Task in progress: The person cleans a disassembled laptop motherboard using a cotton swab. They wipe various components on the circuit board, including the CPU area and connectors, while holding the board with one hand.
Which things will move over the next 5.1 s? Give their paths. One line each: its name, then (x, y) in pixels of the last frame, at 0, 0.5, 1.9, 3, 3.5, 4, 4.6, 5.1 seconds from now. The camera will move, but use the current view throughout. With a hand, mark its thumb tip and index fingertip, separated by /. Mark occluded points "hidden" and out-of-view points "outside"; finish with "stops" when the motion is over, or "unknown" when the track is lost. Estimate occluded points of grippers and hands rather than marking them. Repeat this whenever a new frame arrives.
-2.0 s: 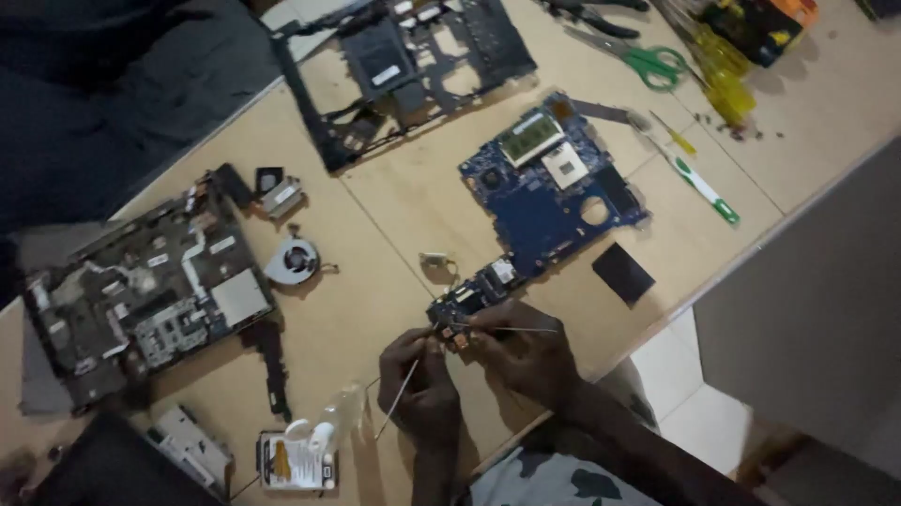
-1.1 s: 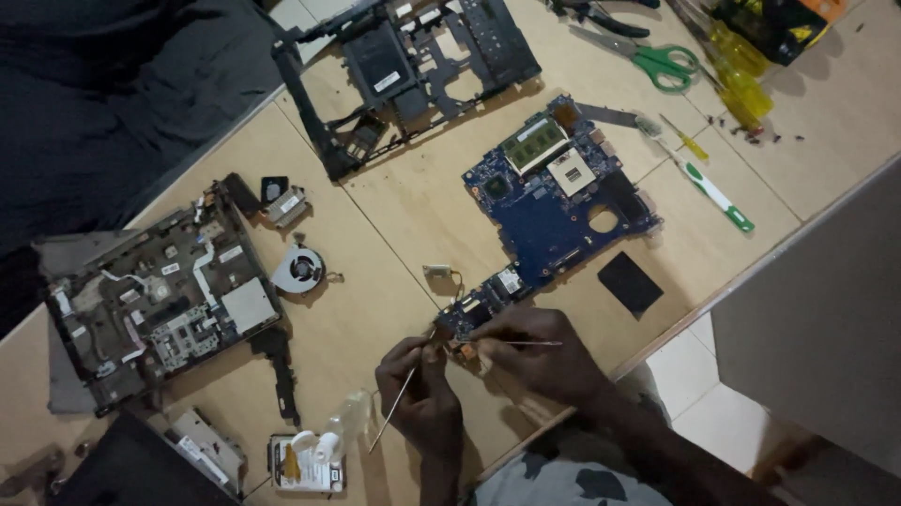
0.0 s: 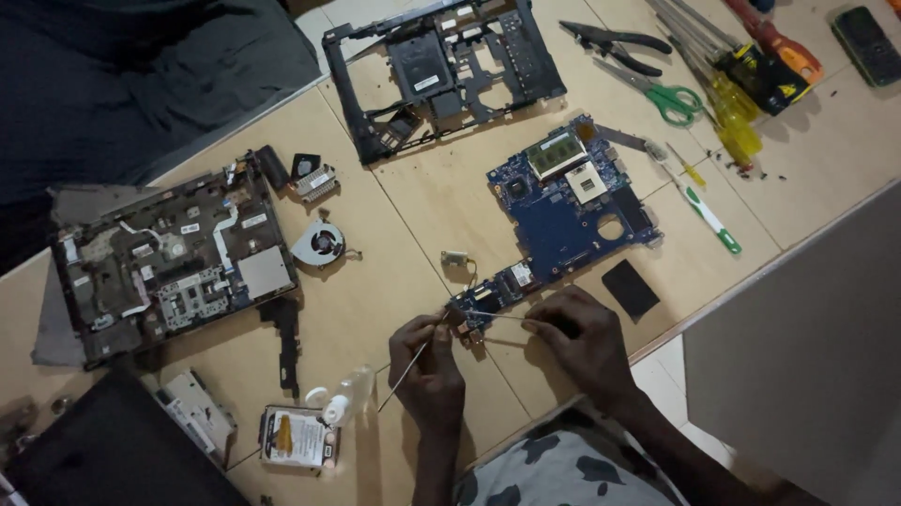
thin metal stick: (403, 375) (399, 360) (402, 362) (411, 353) (411, 383) (425, 377) (426, 361) (408, 371)
thin metal stick: (504, 318) (499, 319) (502, 322) (478, 327) (476, 324) (483, 328) (491, 327) (503, 331)
blue laptop motherboard: (560, 226) (559, 226) (557, 229) (545, 237) (546, 232) (550, 223) (553, 223) (558, 218)
left hand: (439, 329)/(436, 326) (435, 318)/(433, 318) (434, 318)/(432, 317) (440, 335)/(439, 339) (445, 356)/(444, 359) (463, 351)/(465, 358) (454, 344)/(459, 346) (460, 344)/(460, 344)
right hand: (524, 325)/(526, 317) (518, 327)/(520, 315) (519, 333)/(525, 325) (482, 362)/(499, 343) (486, 350)/(501, 338) (490, 346)/(501, 338) (490, 349)/(508, 342) (504, 343)/(514, 338)

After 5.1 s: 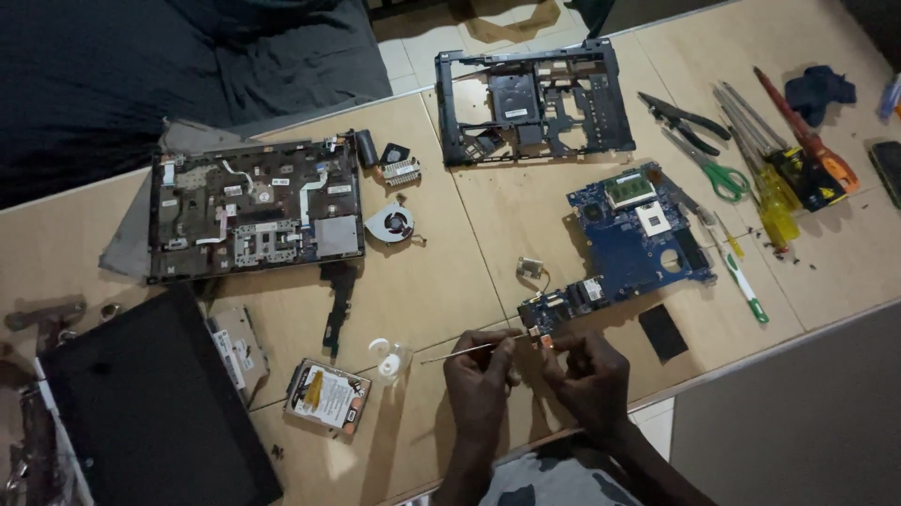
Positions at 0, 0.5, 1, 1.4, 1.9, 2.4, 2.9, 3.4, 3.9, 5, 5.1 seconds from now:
thin metal stick: (458, 353) (446, 362) (477, 367) (490, 369) (490, 371) (492, 372) stops
thin metal stick: (546, 342) (547, 337) (566, 358) (568, 368) (565, 370) (565, 369) (578, 369) (582, 363) (567, 373) (561, 373) (559, 375)
blue laptop motherboard: (625, 246) (627, 245) (628, 248) (635, 245) (635, 247) (637, 250) (646, 251) (642, 251) stops
left hand: (512, 339)/(511, 339) (491, 335)/(493, 340) (515, 343)/(516, 343) (522, 344)/(529, 345) (522, 344)/(526, 343) (525, 342)/(529, 338) (533, 341)/(536, 342) (532, 344)/(534, 345) (529, 345)/(532, 343) (539, 337)/(538, 345) (535, 337)/(537, 339)
right hand: (545, 352)/(555, 350) (545, 350)/(558, 350) (583, 368)/(574, 359) (588, 403)/(584, 383) (575, 391)/(572, 377) (578, 393)/(576, 380) (589, 388)/(588, 380) (595, 379)/(590, 375) (571, 395)/(578, 389) (565, 400)/(574, 406) (564, 402)/(571, 410)

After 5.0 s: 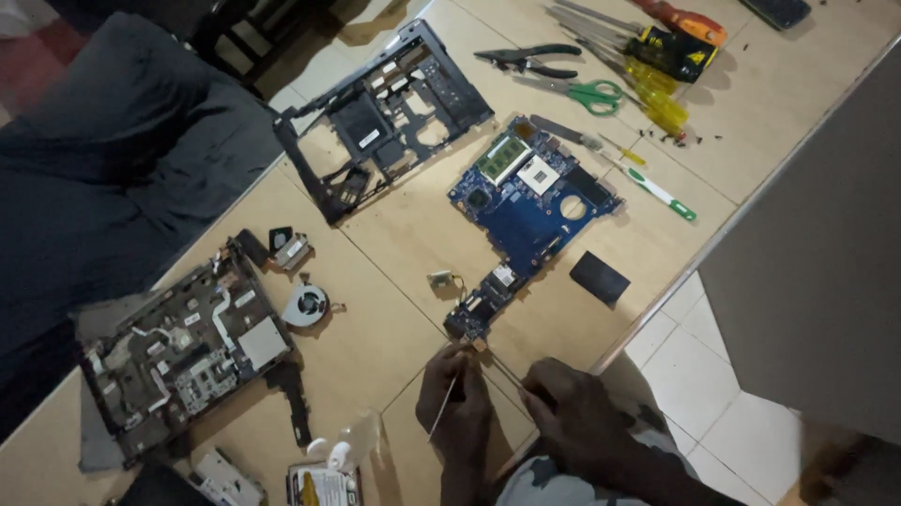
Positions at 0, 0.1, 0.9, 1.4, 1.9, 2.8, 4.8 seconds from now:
thin metal stick: (508, 372) (505, 378) (506, 376) (513, 388) (516, 372) (518, 379) (648, 126)
blue laptop motherboard: (524, 219) (517, 222) (519, 223) (519, 224) (519, 222) (524, 223) (510, 241)
left hand: (464, 357)/(467, 364) (461, 358)/(464, 359) (464, 361)/(464, 361) (461, 363)/(463, 364) (465, 359)/(463, 360) (470, 359)/(474, 367) (534, 351)/(533, 341)
right hand: (523, 396)/(531, 400) (521, 400)/(529, 406) (523, 401)/(529, 409) (548, 421)/(554, 420) (520, 390)/(540, 401) (534, 401)/(548, 417) (665, 179)/(664, 159)

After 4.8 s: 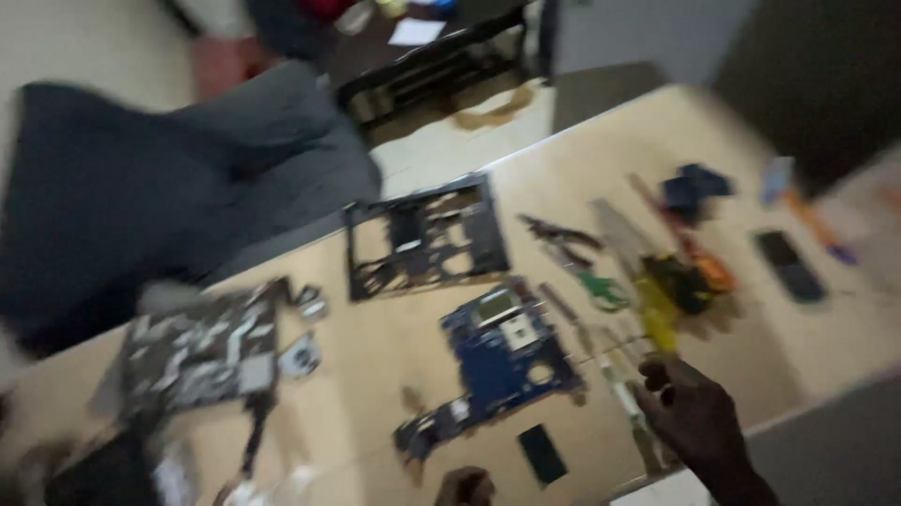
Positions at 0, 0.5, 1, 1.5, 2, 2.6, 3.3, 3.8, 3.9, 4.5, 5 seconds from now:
green and white toothbrush: (628, 399) (590, 365) (443, 477) (478, 459) (494, 489) (468, 459) (484, 465) (480, 477) (488, 474) (464, 482) (511, 448)
thin metal stick: (626, 344) (641, 357) (657, 371) stops
blue laptop motherboard: (498, 370) (501, 366) (486, 378) (494, 368) (507, 358) (512, 356) (505, 361) (506, 363) (506, 360) (510, 362) (514, 360)
left hand: (473, 484)/(481, 472) (430, 472)/(393, 417) (398, 493)/(390, 441) outside/(402, 457) (437, 487)/(416, 454) (438, 477)/(415, 442) (430, 479)/(408, 458) (429, 487)/(408, 457) (429, 485)/(412, 479) (429, 490)/(404, 453) outside
right hand: (636, 391)/(642, 372) (619, 385)/(605, 370) (462, 478)/(459, 483) (495, 472)/(499, 467) outside/(512, 499) (487, 488)/(474, 471) (497, 486)/(492, 475) (487, 488)/(488, 490) (497, 494)/(496, 493) (476, 501)/(475, 499) (532, 465)/(533, 466)

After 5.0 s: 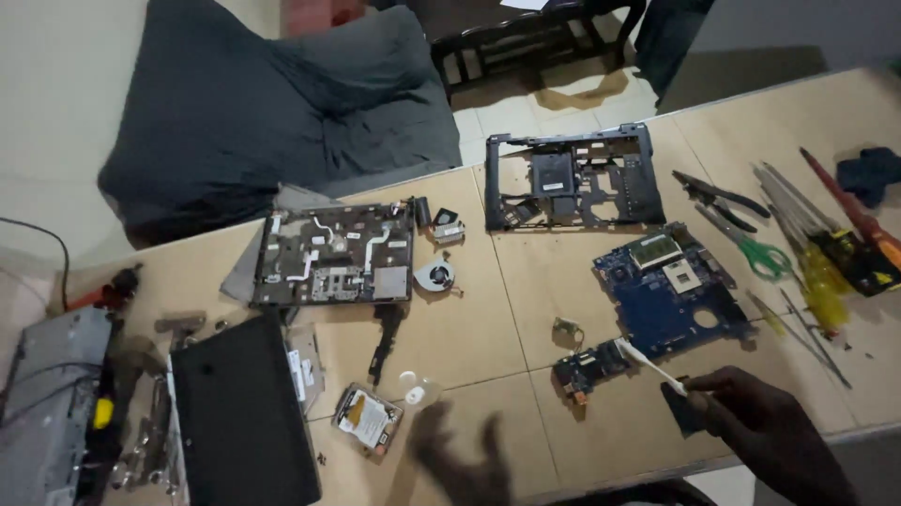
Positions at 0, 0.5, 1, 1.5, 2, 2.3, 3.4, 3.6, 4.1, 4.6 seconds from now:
green and white toothbrush: (670, 379) (703, 377) (807, 389) (816, 403) (815, 391) (815, 392) (792, 374) (743, 343) (696, 315) (692, 318)
small clear bottle with white flip cap: (421, 394) (495, 385) (637, 308) (621, 289) (624, 282) (633, 281) (600, 283) (511, 323) (501, 333) (488, 345)
left hand: (494, 412)/(442, 410) (514, 353)/(494, 338) (631, 319)/(638, 286) (603, 306)/(624, 267) (609, 312)/(630, 268) (605, 311)/(636, 269) (592, 291)/(573, 268) (516, 326)/(495, 313) unknown
right hand: (695, 397)/(689, 401) (728, 395)/(718, 392) (827, 411)/(814, 406) (835, 427)/(821, 422) (833, 412)/(821, 410) (833, 413)/(820, 411) (810, 393)/(795, 390) (756, 359)/(747, 356) (704, 326)/(700, 321) (700, 336)/(694, 319)

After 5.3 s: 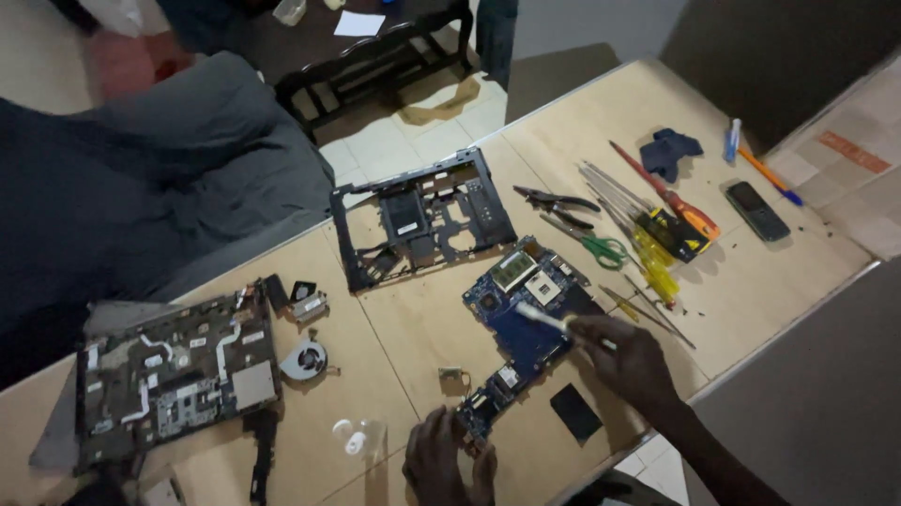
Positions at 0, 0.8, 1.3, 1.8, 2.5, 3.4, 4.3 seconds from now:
green and white toothbrush: (563, 326) (551, 353) (546, 356) (540, 351) (557, 321) (556, 334) (550, 325)
right hand: (570, 347)/(561, 330) (561, 362)/(551, 349) (564, 365)/(550, 350) (556, 362)/(541, 346) (567, 335)/(556, 323) (578, 333)/(562, 319) (573, 332)/(548, 323)

